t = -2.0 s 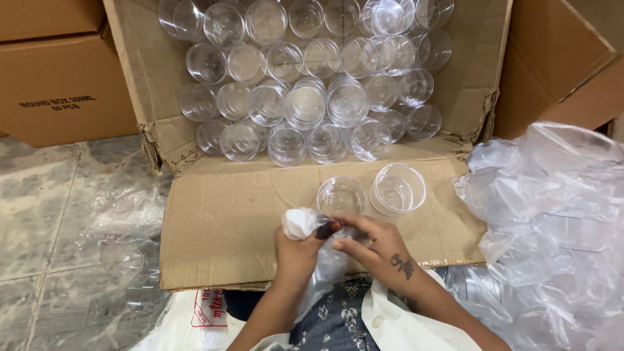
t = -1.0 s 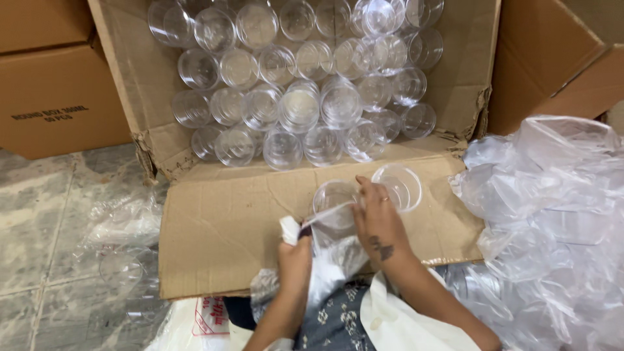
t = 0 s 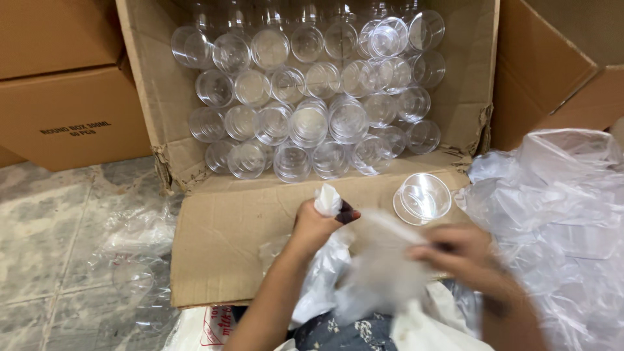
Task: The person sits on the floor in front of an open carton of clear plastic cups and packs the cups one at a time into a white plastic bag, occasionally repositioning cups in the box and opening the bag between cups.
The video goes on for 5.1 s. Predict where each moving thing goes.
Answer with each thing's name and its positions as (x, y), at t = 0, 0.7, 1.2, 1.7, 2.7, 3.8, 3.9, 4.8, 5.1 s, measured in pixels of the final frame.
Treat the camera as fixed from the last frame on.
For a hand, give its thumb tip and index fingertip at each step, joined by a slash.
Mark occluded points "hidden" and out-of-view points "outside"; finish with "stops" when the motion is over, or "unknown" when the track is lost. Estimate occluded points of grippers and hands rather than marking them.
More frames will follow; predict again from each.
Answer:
bunch of white plastic bags: (325, 258) (319, 264) (323, 270) (328, 269) (338, 263) (326, 263) (327, 265) (329, 251) (346, 237)
clear plastic cup: (422, 199) (349, 192) (338, 197) (338, 197) (399, 272) hidden hidden hidden hidden
thin translucent plastic bag: hidden hidden (341, 239) (341, 256) (399, 243) hidden hidden hidden hidden
left hand: (351, 215)/(346, 207) (325, 224)/(323, 219) (333, 224)/(326, 222) (328, 223)/(334, 225) (356, 214)/(356, 206) (328, 212)/(327, 210) (325, 206)/(324, 210) (342, 206)/(340, 205) (343, 196)/(346, 195)
right hand: (414, 256)/(421, 259) (363, 218)/(367, 191) (358, 224)/(352, 219) (354, 219)/(349, 226) (429, 170)/(420, 170) (347, 215)/(346, 215) (346, 214)/(347, 219) (355, 204)/(350, 209) (397, 185)/(386, 194)

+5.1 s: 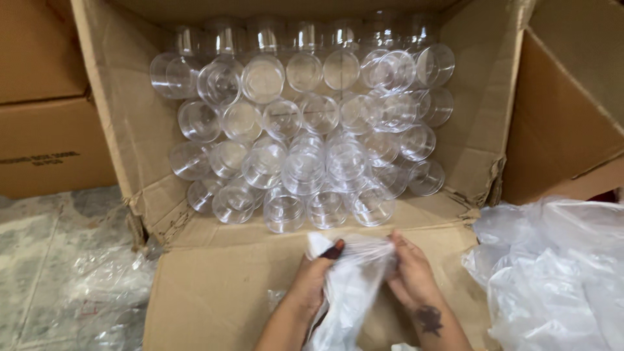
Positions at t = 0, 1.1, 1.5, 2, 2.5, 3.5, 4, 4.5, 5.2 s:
bunch of white plastic bags: (341, 297) (366, 318) (362, 321) (351, 337) (340, 290) (339, 327) (341, 340) (338, 336) (346, 333)
thin translucent plastic bag: hidden hidden (380, 306) (390, 317) (379, 243) (562, 309) hidden hidden hidden
left hand: (339, 250)/(342, 247) (383, 265)/(375, 254) (371, 270)/(377, 265) (347, 264)/(353, 251) (340, 208)/(330, 203) (349, 261)/(344, 250) (358, 290)/(352, 275) (355, 279)/(335, 259) (332, 268)/(342, 275)
right hand: (398, 236)/(386, 245) (400, 254)/(395, 255) (416, 263)/(393, 273) (456, 287)/(464, 286) (376, 182)/(380, 180) (532, 294)/(554, 292) (386, 270)/(386, 270) (369, 288)/(370, 280) (396, 266)/(391, 277)

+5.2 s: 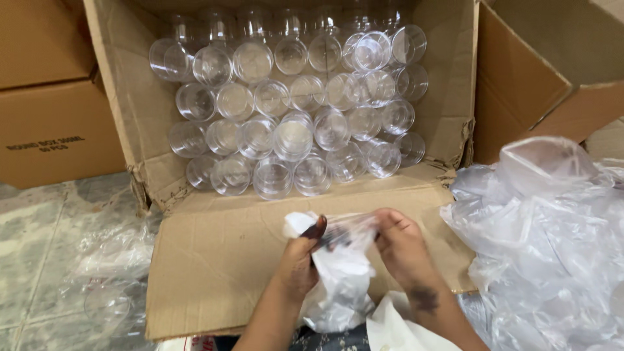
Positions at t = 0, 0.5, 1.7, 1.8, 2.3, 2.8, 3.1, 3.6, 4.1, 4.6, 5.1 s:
bunch of white plastic bags: (336, 278) (375, 229) (381, 274) (382, 282) (385, 283) (380, 285) (376, 285) (374, 283) (358, 276) (311, 208) (327, 214)
clear plastic cup: (293, 139) (293, 139) (293, 139) (293, 139) (293, 139) (293, 139) (293, 139) (293, 139) (293, 139) (293, 139) (335, 172)
thin translucent plastic bag: (346, 249) (342, 218) hidden hidden hidden hidden hidden hidden hidden hidden hidden
thin translucent plastic bag: hidden hidden hidden hidden hidden hidden (372, 249) (365, 260) (348, 253) (317, 168) (335, 187)
left hand: (321, 221)/(331, 228) (335, 164)/(336, 171) (367, 223)/(365, 214) (358, 219)/(359, 215) (368, 239)/(353, 222) (350, 218)/(347, 234) (356, 230)/(344, 212) (347, 214)/(346, 228) (332, 213)/(339, 222) (286, 144)/(273, 142) (307, 168)/(315, 154)
right hand: (379, 216)/(375, 225) (329, 136)/(342, 121) (435, 230)/(458, 208) (369, 235)/(382, 213) (400, 209)/(401, 206) (375, 227)/(375, 229) (390, 214)/(390, 214) (382, 216)/(381, 232) (362, 209)/(359, 223) (336, 129)/(341, 134) (355, 136)/(354, 127)

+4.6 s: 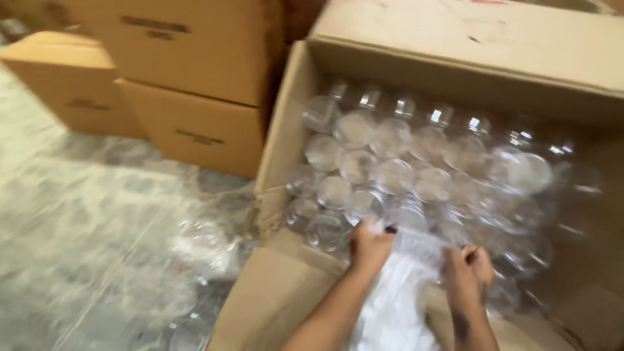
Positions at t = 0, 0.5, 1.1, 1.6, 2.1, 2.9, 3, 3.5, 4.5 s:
bunch of white plastic bags: (390, 307) (408, 327) outside outside outside (373, 303) (387, 307) (382, 307) outside
clear plastic cup: (405, 219) (437, 287) hidden hidden hidden hidden hidden hidden hidden
clear plastic cup: hidden hidden (402, 264) (402, 264) (402, 264) (402, 264) (402, 264) (404, 261) outside
thin translucent plastic bag: (414, 268) (428, 302) outside hidden hidden hidden hidden hidden hidden
thin translucent plastic bag: hidden hidden hidden hidden hidden (401, 298) (401, 295) (400, 285) outside
left hand: (391, 228)/(378, 220) (406, 266)/(420, 255) (412, 313)/(417, 297) (414, 348)/(415, 330) (417, 340)/(410, 340) (375, 277)/(378, 273) (397, 285)/(389, 287) (372, 248)/(365, 235) (391, 312)/(392, 271)
right hand: (453, 240)/(456, 247) (475, 260)/(476, 248) outside outside/(458, 350) outside (469, 307)/(451, 305) (410, 300)/(402, 301) (429, 256)/(439, 252) outside

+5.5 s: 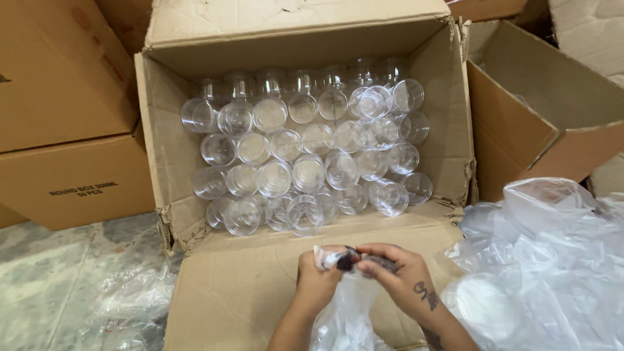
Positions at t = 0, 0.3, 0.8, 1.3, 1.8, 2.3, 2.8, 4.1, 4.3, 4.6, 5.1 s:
bunch of white plastic bags: (346, 307) (349, 318) (336, 318) (312, 266) (318, 288) (346, 317) (354, 318) (338, 301) (347, 257) (354, 253) (360, 307)
clear plastic cup: (305, 214) (305, 214) (305, 214) (301, 213) (310, 226) (428, 276) hidden hidden hidden hidden hidden
clear plastic cup: (341, 171) (341, 171) (341, 171) (341, 171) (341, 171) (341, 171) (341, 171) (341, 171) (341, 171) (346, 191) (396, 247)
thin translucent plastic bag: hidden (356, 288) (328, 258) (306, 235) (313, 251) (442, 260) hidden hidden hidden hidden hidden
thin translucent plastic bag: hidden hidden hidden hidden hidden hidden hidden (353, 256) (345, 203) (347, 204) (396, 267)
left hand: (348, 261)/(348, 257) (340, 257)/(340, 259) (329, 260)/(327, 272) (282, 211)/(275, 213) (292, 209)/(292, 202) (323, 258)/(320, 225) (348, 259)/(336, 223) (326, 246)/(321, 231) (323, 193)/(315, 195) (327, 195)/(324, 192) (373, 237)/(373, 220)
right hand: (364, 268)/(362, 252) (369, 256)/(366, 263) (352, 265)/(350, 271) (318, 203)/(326, 205) (322, 202)/(318, 200) (501, 214)/(495, 218) (443, 246)/(459, 235) (393, 220)/(398, 223) (359, 167)/(370, 160) (358, 174)/(361, 166) (434, 225)/(422, 227)

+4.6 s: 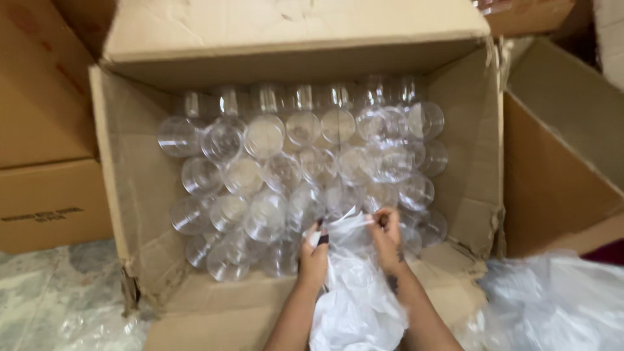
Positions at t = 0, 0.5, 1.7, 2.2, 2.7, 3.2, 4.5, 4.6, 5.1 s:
bunch of white plastic bags: (356, 302) outside outside outside (348, 329) outside outside stops
clear plastic cup: (351, 239) (413, 325) outside outside hidden hidden hidden hidden hidden
thin translucent plastic bag: (353, 261) outside outside outside outside stops
left hand: (326, 231)/(323, 224) (380, 292)/(380, 268) outside/(417, 329) outside/(361, 298) (290, 334)/(297, 291) (349, 337)/(340, 322) (342, 321)/(341, 323) (343, 329)/(345, 322) (348, 330)/(350, 321)
right hand: (364, 212)/(367, 201) (455, 287)/(439, 285) (536, 322)/(512, 335) outside outside outside/(361, 333) (366, 349)/outside (371, 343)/outside (373, 350)/(361, 347)

